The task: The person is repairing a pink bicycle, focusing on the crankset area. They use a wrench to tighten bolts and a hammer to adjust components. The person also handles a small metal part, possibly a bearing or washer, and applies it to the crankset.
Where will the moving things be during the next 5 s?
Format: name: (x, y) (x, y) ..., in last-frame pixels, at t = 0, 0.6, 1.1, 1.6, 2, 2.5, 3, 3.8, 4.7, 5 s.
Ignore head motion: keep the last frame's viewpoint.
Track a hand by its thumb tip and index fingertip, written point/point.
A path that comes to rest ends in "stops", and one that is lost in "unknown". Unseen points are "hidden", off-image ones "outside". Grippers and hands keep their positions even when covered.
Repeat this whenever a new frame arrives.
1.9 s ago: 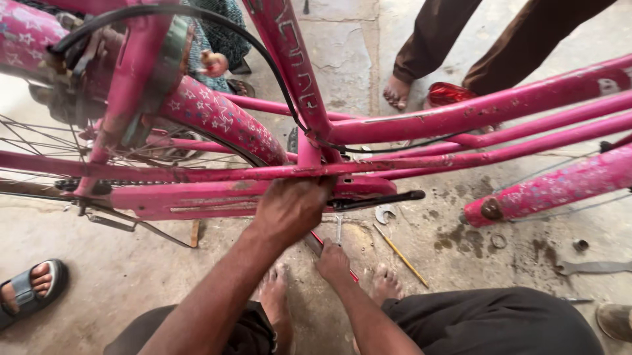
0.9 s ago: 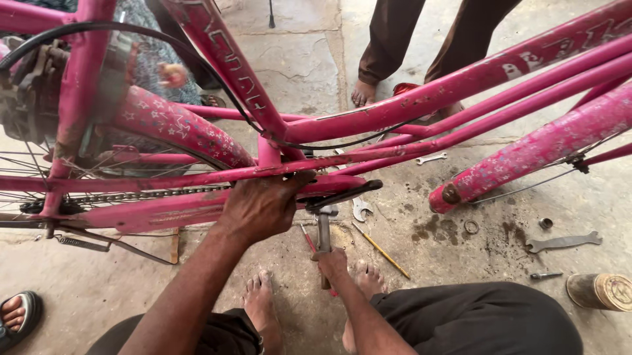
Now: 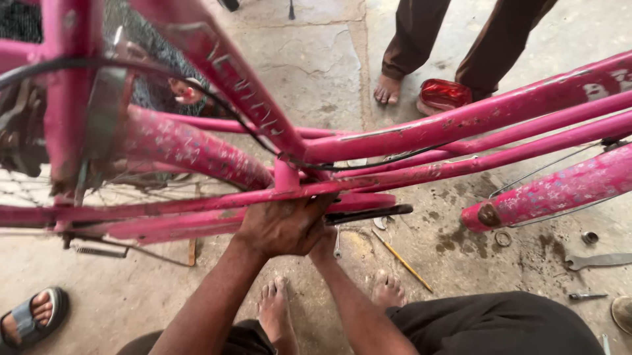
pink chain guard: (227, 223) (226, 224) (224, 224) (225, 224) (230, 223) (229, 225) (232, 224) (240, 227) (259, 214) (267, 222)
small dark metal part: hidden hidden hidden hidden hidden hidden hidden (327, 263) (362, 224) (364, 222)
left hand: (325, 225)/(335, 187) (319, 223)/(327, 189) (320, 221)/(327, 192) (320, 222)/(326, 192) (324, 221)/(329, 189) (321, 224)/(327, 190) (319, 217)/(331, 185) (317, 208)/(321, 181) (345, 240)/(350, 227) (363, 239)/(366, 232)
right hand: (296, 219)/(304, 217) (298, 214)/(302, 215) (300, 211)/(300, 213) (304, 213)/(303, 214) (310, 212)/(310, 214) (307, 214)/(308, 221) (302, 232)/(306, 228) (324, 268)/(328, 263) (359, 215)/(351, 211) (371, 218)/(363, 215)

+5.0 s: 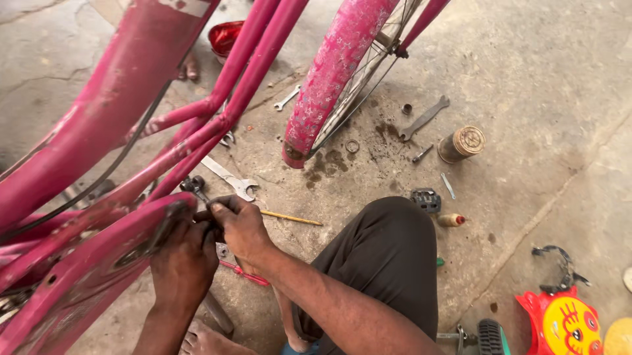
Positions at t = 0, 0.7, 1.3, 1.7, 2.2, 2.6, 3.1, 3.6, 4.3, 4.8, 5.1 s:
pink chain guard: (84, 276) (84, 276) (84, 276) (84, 276) (84, 276) (84, 276) (89, 282) (90, 280) outside outside (0, 346)
small dark metal part: (205, 215) (209, 220) (212, 239) (206, 245) (207, 246) (208, 234) (210, 228) (206, 221) (210, 210) (204, 221) (208, 221)
left hand: (210, 234)/(209, 225) (208, 227)/(201, 215) (201, 236)/(203, 231) (196, 243)/(202, 235) (194, 241)/(202, 240) (203, 243)/(196, 233) (63, 293)/(26, 290) (80, 295)/(42, 289) (97, 270)/(74, 254) (82, 258)/(70, 238) (92, 263)/(70, 241)
right hand: (213, 205)/(205, 207) (214, 211)/(208, 211) (222, 225)/(218, 218) (211, 243)/(208, 234) (213, 250)/(213, 238) (218, 226)/(219, 221) (208, 213)/(204, 215) (207, 200)/(199, 199) (209, 191)/(205, 190) (200, 199)/(191, 200) (207, 195)/(197, 195)

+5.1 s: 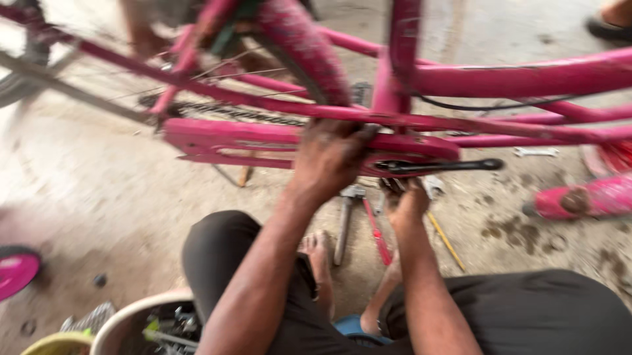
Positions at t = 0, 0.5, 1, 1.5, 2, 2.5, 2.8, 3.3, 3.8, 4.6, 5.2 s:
pink chain guard: (291, 148) (292, 146) (289, 138) (282, 132) (305, 135) (350, 129) hidden hidden hidden hidden hidden
small dark metal part: (393, 185) (402, 185) (393, 183) (483, 156) outside (566, 307) (487, 269) (459, 272) (456, 279) (460, 284) (457, 289)
left hand: (367, 149)/(375, 126) (368, 142)/(381, 127) (356, 142)/(367, 125) (348, 144)/(350, 118) (401, 150)/(396, 134) (420, 211)/(421, 201) (480, 167)/(478, 157) (531, 167)/(542, 152) (602, 200)/(591, 204) (615, 220)/(605, 229) (571, 171)/(560, 176)
right hand: (413, 169)/(405, 162) (426, 174)/(420, 168) (413, 167)/(405, 164) (485, 154)/(484, 152) (608, 252)/(611, 242) (555, 301)/(552, 298) (480, 265)/(479, 266) (453, 267)/(454, 269) (448, 274)/(447, 275) (453, 278)/(451, 282) (450, 283)/(449, 282)

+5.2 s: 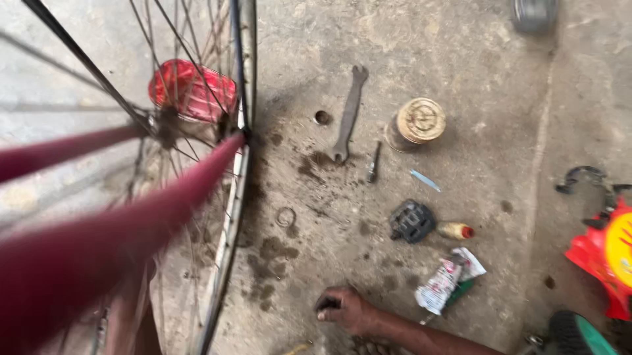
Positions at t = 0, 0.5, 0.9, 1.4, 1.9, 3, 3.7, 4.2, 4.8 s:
small dark metal part: (327, 305) (348, 314) (314, 315) hidden hidden hidden (314, 336) (292, 343) hidden
crumpled white and red wrapper: (448, 280) (448, 280) (448, 280) (433, 285) (395, 275) (395, 275) (395, 275) (358, 300) (254, 336)
green-handled screwdriver: (452, 298) (452, 298) (452, 298) (452, 298) (452, 298) (439, 328) outside stops
black bicycle pedal: (411, 221) (411, 221) (411, 221) (411, 221) (411, 221) (411, 221) (411, 221) (411, 221) (339, 288)
left hand: (195, 165)/(201, 170) (296, 302)/(294, 299) (297, 299)/(310, 296) (289, 327)/(291, 318) (329, 327)/(328, 322) (319, 323)/(320, 319) (296, 317)/(312, 323) (282, 320)/(288, 325) (291, 313)/(295, 319)
right hand: (319, 316)/(318, 311) (337, 327)/(341, 315) (324, 332)/(318, 298) (441, 284)/(438, 274) (464, 336)/(454, 327) (423, 304)/(421, 295) (332, 345)/(326, 327) (376, 287)/(364, 273) (360, 281)/(361, 263)

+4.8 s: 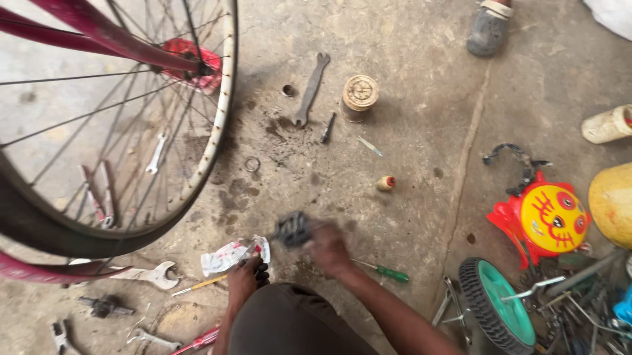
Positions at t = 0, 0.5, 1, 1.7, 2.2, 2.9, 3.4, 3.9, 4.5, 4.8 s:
pink bicycle: (109, 118) (109, 118) (109, 118) (109, 118) (109, 118) outside outside (31, 316) (37, 259) (65, 213)
black bicycle pedal: (293, 230) (271, 242) stops
small oil bottle with red cap: (385, 183) (405, 181) (401, 192) stops
left hand: (256, 252)/(260, 259) (226, 267)/(231, 274) outside outside outside outside outside outside outside outside
right hand: (318, 234)/(320, 220) (393, 175)/(410, 166) (273, 228)/(270, 214) outside outside outside outside outside outside (66, 123)/(70, 142)

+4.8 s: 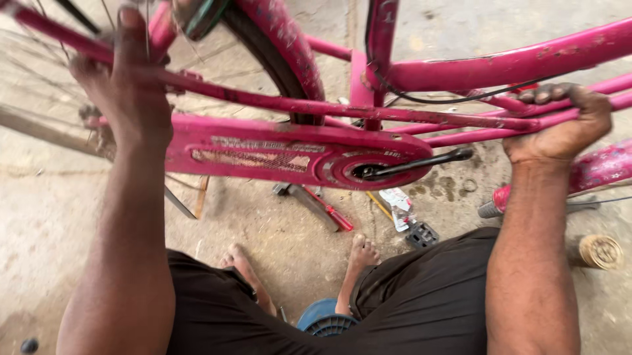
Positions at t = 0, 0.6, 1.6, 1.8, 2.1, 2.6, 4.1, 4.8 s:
pink bicycle: (375, 81) (374, 41) (376, 28) (376, 25) (375, 24) (375, 21) (373, 24) (375, 35)
pink chain guard: (291, 153) (285, 130) (289, 116) (281, 116) (280, 117) (285, 116) (288, 119) (288, 132)
left hand: (122, 27)/(99, 38) outside/(164, 10) outside outside outside outside outside outside
right hand: (580, 90)/(562, 96) (542, 50)/(541, 56) (537, 42)/(533, 44) (536, 34)/(533, 39) (536, 37)/(535, 40) (527, 40)/(523, 43) (521, 45)/(517, 49) (491, 81)/(477, 69)

